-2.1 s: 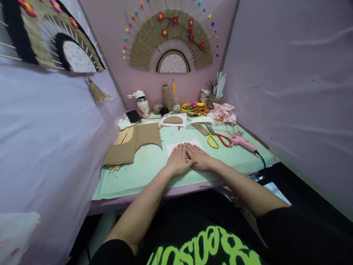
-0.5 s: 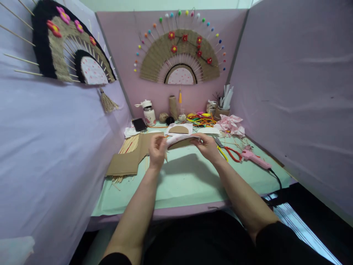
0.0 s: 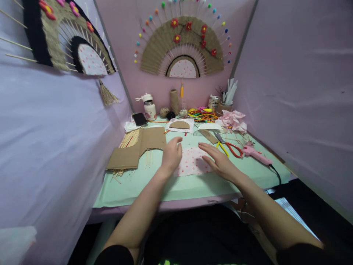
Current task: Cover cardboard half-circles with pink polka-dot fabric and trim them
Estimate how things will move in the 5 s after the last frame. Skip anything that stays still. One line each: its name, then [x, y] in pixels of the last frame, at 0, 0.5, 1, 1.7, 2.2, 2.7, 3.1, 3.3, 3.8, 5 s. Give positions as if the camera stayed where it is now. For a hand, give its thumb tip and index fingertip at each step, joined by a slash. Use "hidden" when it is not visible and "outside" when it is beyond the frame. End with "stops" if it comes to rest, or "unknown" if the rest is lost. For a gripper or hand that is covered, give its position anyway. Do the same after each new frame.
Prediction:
left hand: [180, 144]/[184, 140] [189, 166]/[185, 153] [192, 166]/[184, 154] [164, 150]/[161, 145] [165, 151]/[161, 144] [196, 151]/[188, 141] [197, 157]/[186, 148] [197, 159]/[186, 150] [193, 160]/[183, 150] [200, 153]/[193, 142]
right hand: [203, 158]/[196, 148] [189, 166]/[190, 152] [191, 166]/[193, 151] [174, 162]/[176, 148] [170, 172]/[170, 155] [187, 159]/[181, 148] [189, 160]/[188, 149] [191, 159]/[191, 148] [191, 159]/[191, 149] [192, 164]/[191, 150]

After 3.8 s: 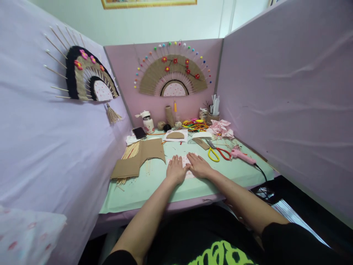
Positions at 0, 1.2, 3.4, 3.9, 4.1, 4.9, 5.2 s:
cardboard half-circle with polka-dot fabric: [186, 166] [186, 166] [186, 166] [189, 166] [188, 161] [174, 159] [174, 157]
left hand: [188, 165]/[180, 157] [193, 157]/[187, 149] [190, 169]/[180, 158] [182, 166]/[183, 163] [182, 164]/[183, 161] [169, 155]/[175, 151] [169, 156]/[174, 150]
right hand: [187, 164]/[187, 155] [188, 169]/[187, 156] outside/[308, 129] [194, 156]/[195, 155] [194, 148]/[195, 150] [212, 152]/[215, 150] [216, 157]/[217, 153]

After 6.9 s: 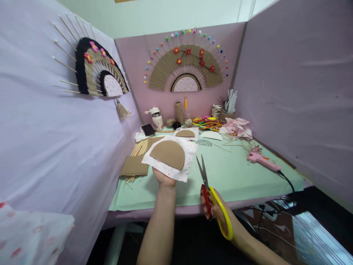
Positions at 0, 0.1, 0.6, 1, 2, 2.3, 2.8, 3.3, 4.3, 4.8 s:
cardboard half-circle with polka-dot fabric: [169, 155] [169, 155] [162, 158] [159, 162] [159, 164] [159, 163] [160, 163] [163, 164] stops
scissors with red and yellow handles: [210, 194] [208, 194] [198, 188] [197, 192] [200, 194] stops
left hand: [153, 154]/[160, 143] [152, 155]/[159, 144] [145, 160]/[151, 148] [140, 166]/[148, 152] [141, 166]/[149, 152] [140, 167]/[147, 152] [141, 164]/[148, 151] [145, 163]/[151, 151] stops
right hand: [212, 204]/[201, 195] [212, 205]/[201, 196] [201, 198]/[192, 193] [201, 204]/[193, 200] [198, 199]/[198, 202] [196, 198]/[198, 202] [198, 199]/[198, 203] [200, 197]/[199, 202] [197, 196]/[201, 203] [197, 195]/[202, 203]

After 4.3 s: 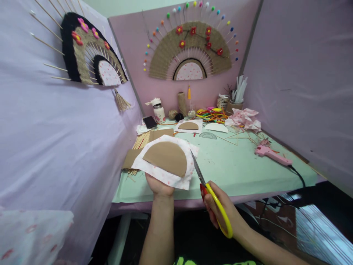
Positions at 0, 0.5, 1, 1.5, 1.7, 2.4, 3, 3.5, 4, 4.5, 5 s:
left hand: [145, 158]/[153, 144] [144, 157]/[153, 144] [144, 157]/[154, 144] [149, 156]/[158, 144] [151, 156]/[161, 144] stops

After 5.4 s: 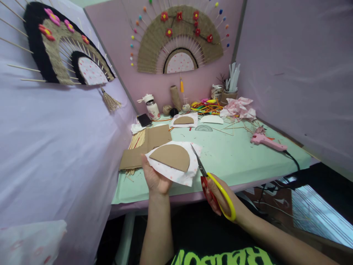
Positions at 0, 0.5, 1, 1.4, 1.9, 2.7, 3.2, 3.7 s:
left hand: [145, 152]/[159, 142] [157, 153]/[165, 145] [158, 156]/[164, 146] [172, 156]/[170, 146] [177, 161]/[174, 147] [177, 166]/[174, 149] stops
right hand: [205, 177]/[204, 187] [207, 176]/[205, 186] [208, 174]/[206, 185] [206, 178]/[205, 187] [216, 187]/[201, 187] [218, 188]/[204, 190] [217, 187]/[204, 189] [218, 190]/[203, 188]

